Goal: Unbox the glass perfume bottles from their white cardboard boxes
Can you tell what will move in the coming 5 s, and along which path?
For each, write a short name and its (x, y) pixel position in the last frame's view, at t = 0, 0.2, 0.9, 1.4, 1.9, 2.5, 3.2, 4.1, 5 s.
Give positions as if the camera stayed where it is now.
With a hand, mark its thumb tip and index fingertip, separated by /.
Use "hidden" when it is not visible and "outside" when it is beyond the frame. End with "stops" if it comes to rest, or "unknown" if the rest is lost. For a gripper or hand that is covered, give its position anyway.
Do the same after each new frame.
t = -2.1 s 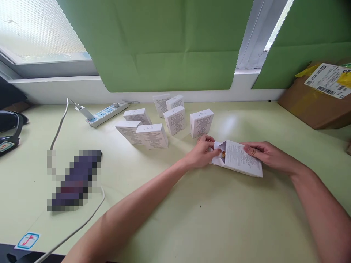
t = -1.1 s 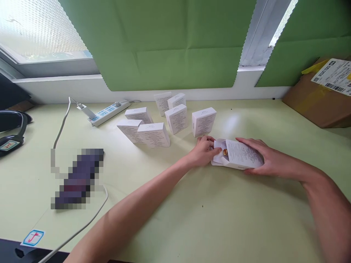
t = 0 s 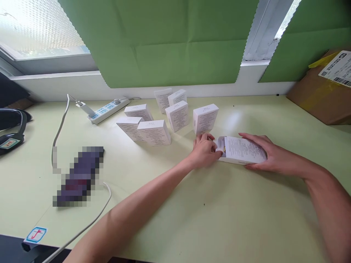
white perfume box with red flower print: (245, 150) (247, 148) (256, 111) stops
white cardboard insert: (220, 145) (216, 143) (238, 143) (225, 146) (233, 150) (230, 122) (220, 106) stops
round pink floral perfume bottle: hidden hidden (244, 153) (244, 153) (281, 137) (260, 146) (248, 154) (252, 145) (243, 149)
gold bottle cap: (224, 150) (225, 152) (228, 159) (231, 164) (280, 117) (266, 129) (249, 137) hidden (226, 120)
left hand: (222, 154)/(215, 158) (218, 149)/(213, 153) (222, 142)/(228, 139) (212, 140)/(204, 150) (232, 183)/(227, 172) (232, 150)/(232, 150) (243, 132)/(247, 129) (231, 137)/(237, 126) (237, 135)/(226, 145)
right hand: (247, 164)/(241, 135) (255, 161)/(251, 133) (259, 145)/(262, 123) (251, 167)/(243, 138) (280, 137)/(264, 132) (252, 144)/(239, 134) (234, 153)/(229, 148) (237, 146)/(233, 142) (228, 145)/(228, 147)

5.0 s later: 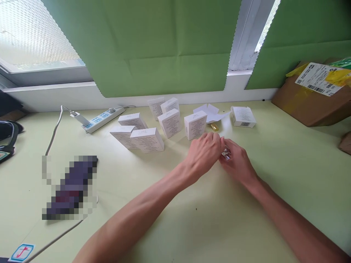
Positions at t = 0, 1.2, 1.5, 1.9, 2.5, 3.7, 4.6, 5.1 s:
white perfume box with red flower print: (243, 117) (243, 117) (243, 117) (243, 117) (243, 117) hidden (251, 140) (256, 137)
round pink floral perfume bottle: (226, 153) (223, 151) (227, 150) (227, 150) (238, 130) (227, 125) stops
left hand: (224, 139)/(216, 149) (219, 138)/(213, 152) (224, 138)/(219, 147) (214, 142)/(218, 146) (211, 140)/(212, 138) (233, 146)/(229, 134) (238, 160)/(235, 147) (241, 158)/(240, 151)
right hand: (218, 150)/(218, 151) (219, 150)/(213, 140) (221, 149)/(217, 146) (218, 149)/(217, 149) (229, 128)/(232, 123) unknown

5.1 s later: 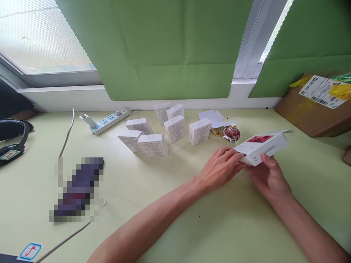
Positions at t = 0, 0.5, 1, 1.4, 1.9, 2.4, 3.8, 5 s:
white perfume box with red flower print: (260, 148) (251, 126) stops
white perfume box with green flower print: (200, 131) (203, 132) (201, 148) (212, 175) (214, 186) (215, 187) (220, 174) (215, 170)
left hand: (245, 168)/(244, 161) (205, 126)/(203, 113) (188, 137)/(191, 131) (196, 166)/(203, 158) (197, 180)/(204, 166) (199, 177)/(205, 166) (199, 178)/(200, 174) (197, 163)/(198, 173)

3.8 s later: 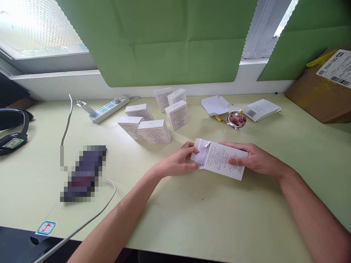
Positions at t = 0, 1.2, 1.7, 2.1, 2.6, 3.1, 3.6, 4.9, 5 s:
white perfume box with green flower print: (223, 160) (218, 156) (263, 156) (263, 131) (262, 105) (287, 92) (287, 134) (304, 146) (313, 147)
white cardboard insert: (201, 154) (199, 154) (211, 152) (209, 150) (211, 138) (218, 138) (203, 143) stops
left hand: (202, 164)/(202, 160) (200, 149)/(201, 159) (192, 149)/(192, 151) (194, 142)/(198, 143) (199, 132)/(196, 129) (206, 128)/(206, 116) (268, 153)/(268, 138) (280, 160)/(282, 148) (283, 165)/(281, 157)
right hand: (228, 160)/(217, 145) (219, 175)/(214, 140) (269, 172)/(259, 137) unknown

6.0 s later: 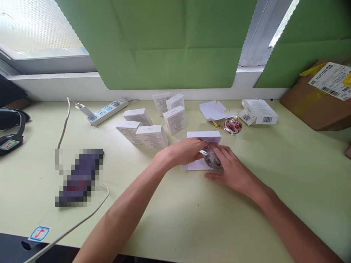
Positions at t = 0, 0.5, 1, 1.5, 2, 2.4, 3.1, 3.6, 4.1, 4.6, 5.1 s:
white cardboard insert: (202, 145) (193, 133) (193, 133) (193, 133) (193, 133) (195, 141) (196, 123) stops
round green floral perfume bottle: (213, 159) (240, 152) (238, 165) (238, 156) (237, 147) (246, 144) (228, 136) stops
silver bottle cap: (203, 153) (201, 111) (196, 108) hidden hidden hidden hidden hidden hidden hidden hidden
white perfume box with printed text: (175, 120) (175, 120) (175, 120) (175, 120) (175, 120) (175, 120) (178, 119) (182, 108) (212, 156) (211, 169) (211, 172)
left hand: (202, 155)/(205, 155) (205, 117)/(205, 111) (227, 151)/(230, 157) (232, 141)/(220, 149) (212, 117)/(206, 117) (206, 158)/(212, 140) (173, 119)/(175, 110) (178, 98)/(174, 82) (210, 142)/(211, 133) (205, 154)/(217, 147) (201, 163)/(216, 152)
right hand: (208, 170)/(207, 144) (227, 156)/(227, 145) (225, 167)/(218, 161) (224, 158)/(223, 147) (229, 148)/(230, 137) (241, 143)/(243, 136) (226, 143)/(237, 133) (196, 153)/(194, 152) (214, 166)/(207, 154) (215, 182)/(206, 168) (216, 185)/(204, 168)

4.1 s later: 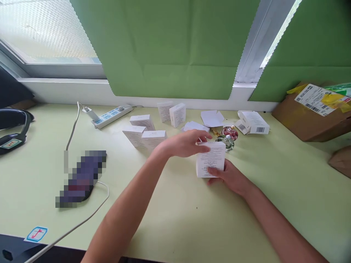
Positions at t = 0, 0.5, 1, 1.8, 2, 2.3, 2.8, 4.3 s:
white perfume box with printed text: (211, 159) (210, 172) (209, 175) (219, 172) stops
left hand: (210, 147)/(210, 139) (205, 158)/(215, 152) (201, 166)/(215, 156) (209, 159)/(212, 154) (205, 157)/(209, 147) (207, 156)/(200, 158) (211, 160)/(203, 158) (215, 139)/(204, 150)
right hand: (212, 170)/(206, 159) (213, 185)/(205, 172) (214, 187)/(203, 172) (224, 183)/(211, 163) (223, 180)/(211, 162) (223, 181)/(212, 164) (226, 181)/(213, 160) (224, 182)/(211, 163)

